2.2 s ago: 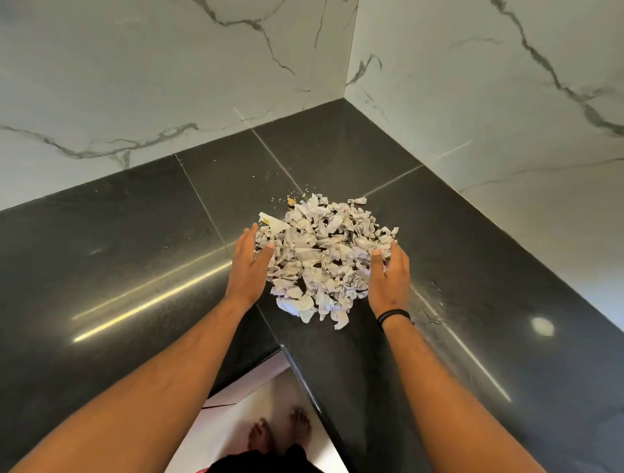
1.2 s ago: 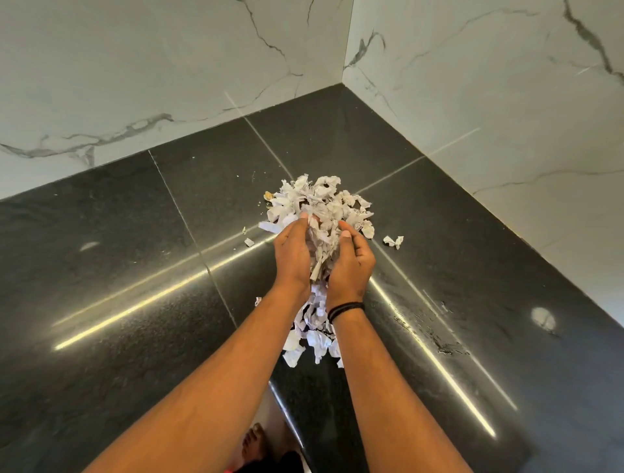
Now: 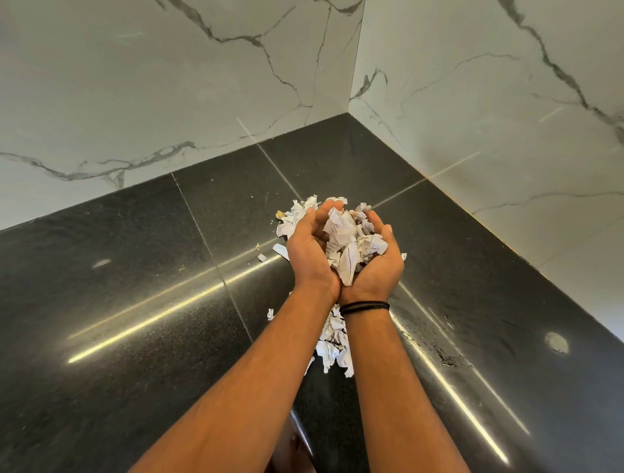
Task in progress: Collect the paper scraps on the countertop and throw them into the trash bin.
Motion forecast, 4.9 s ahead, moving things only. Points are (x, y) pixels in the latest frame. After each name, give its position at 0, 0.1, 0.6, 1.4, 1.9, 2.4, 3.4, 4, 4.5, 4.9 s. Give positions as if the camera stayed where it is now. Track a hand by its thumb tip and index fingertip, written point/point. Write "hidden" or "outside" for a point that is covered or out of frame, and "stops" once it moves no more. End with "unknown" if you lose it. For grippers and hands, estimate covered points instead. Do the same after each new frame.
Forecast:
handful of white paper scraps: (351, 242) (353, 240) (333, 233) (109, 469) outside outside outside outside hidden hidden
left hand: (320, 213)/(340, 206) (322, 212)/(341, 204) (289, 205)/(315, 194) outside/(46, 425) outside outside outside outside outside outside
right hand: (373, 219)/(355, 206) (377, 218)/(357, 203) (361, 215)/(343, 194) (155, 421)/(103, 415) outside outside outside outside outside outside

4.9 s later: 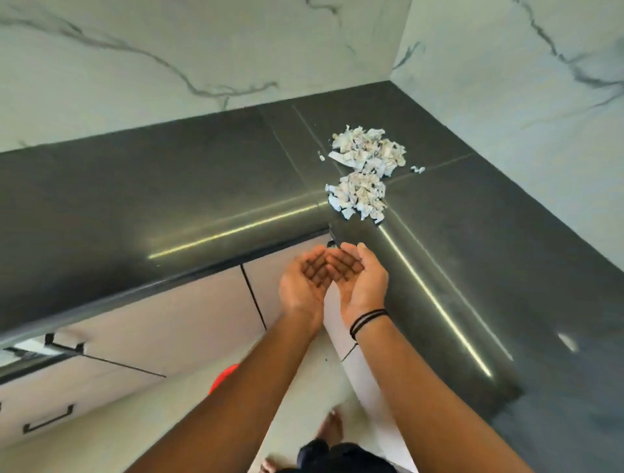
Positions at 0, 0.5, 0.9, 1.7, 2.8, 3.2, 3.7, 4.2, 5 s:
pile of white paper scraps: (364, 171) (364, 171) (364, 171) (364, 153) (367, 157) (366, 157) (365, 165) (363, 149) (355, 175)
left hand: (307, 260)/(325, 252) (351, 234)/(349, 224) (348, 211)/(353, 201) (356, 162)/(344, 150) (353, 135)/(348, 131) (352, 132)/(357, 136) (372, 121)/(372, 127) (337, 127)/(339, 130) (355, 117)/(371, 128)
right hand: (356, 248)/(339, 249) (399, 220)/(395, 221) (376, 197)/(377, 199) (332, 199)/(357, 171) (392, 157)/(415, 165) (384, 147)/(391, 150) (381, 134)/(390, 133) (403, 150)/(407, 151) (386, 134)/(383, 132)

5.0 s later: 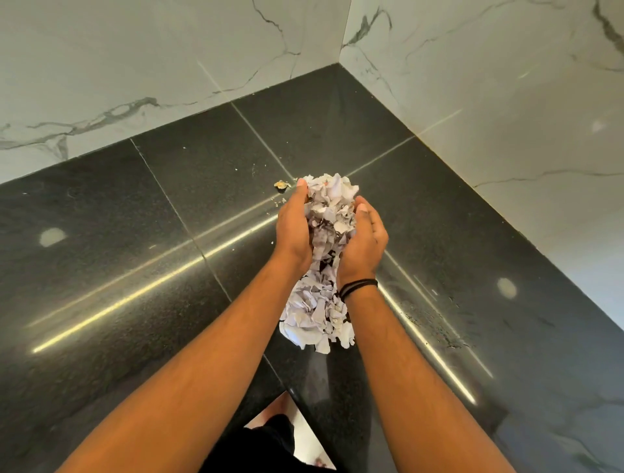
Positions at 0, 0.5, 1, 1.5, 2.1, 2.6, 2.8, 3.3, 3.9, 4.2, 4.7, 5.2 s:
handful of white paper scraps: (330, 213) (351, 212) (360, 219) (422, 302) outside outside outside outside outside outside outside hidden
left hand: (303, 184)/(332, 192) (319, 184)/(349, 183) (313, 188)/(351, 181) (375, 284)/(404, 252) outside outside outside outside outside outside outside outside
right hand: (360, 210)/(352, 201) (380, 196)/(359, 184) (408, 207)/(388, 190) (496, 294)/(473, 277) outside outside outside outside outside outside outside outside

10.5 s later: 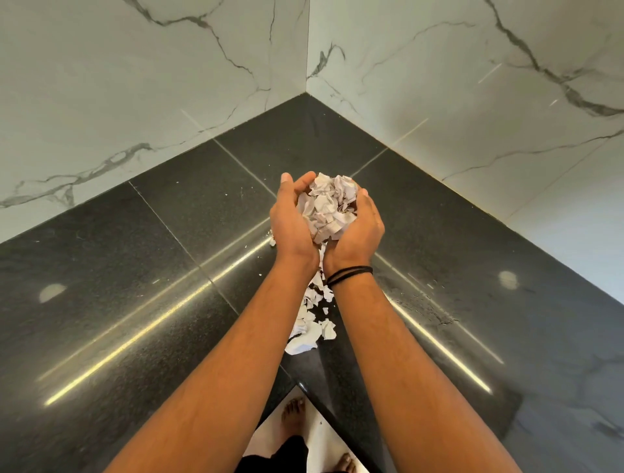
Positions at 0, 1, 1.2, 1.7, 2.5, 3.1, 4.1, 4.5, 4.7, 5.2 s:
handful of white paper scraps: (329, 206) (430, 280) (452, 343) outside outside outside outside hidden hidden hidden
left hand: (288, 179)/(319, 182) (381, 261)/(420, 245) (402, 337)/(450, 315) outside outside outside outside outside outside outside
right hand: (354, 195)/(340, 186) (492, 261)/(460, 246) (522, 321)/(490, 309) outside outside outside outside outside outside (385, 470)/outside

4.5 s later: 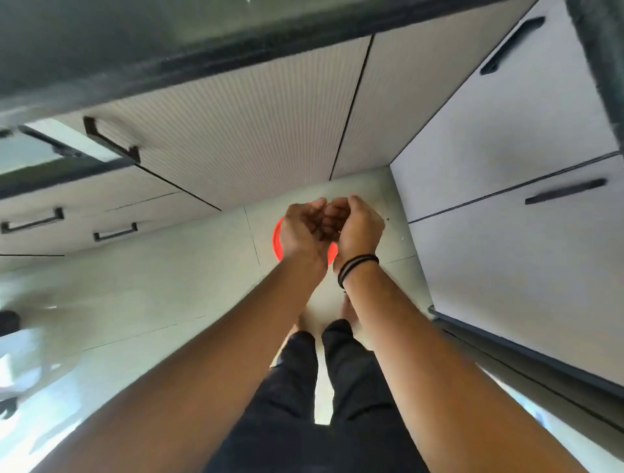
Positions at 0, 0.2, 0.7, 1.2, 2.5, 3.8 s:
left hand: (318, 211)/(328, 206) (354, 152)/(376, 146) outside outside outside outside
right hand: (345, 201)/(331, 205) (422, 136)/(394, 147) outside outside outside outside

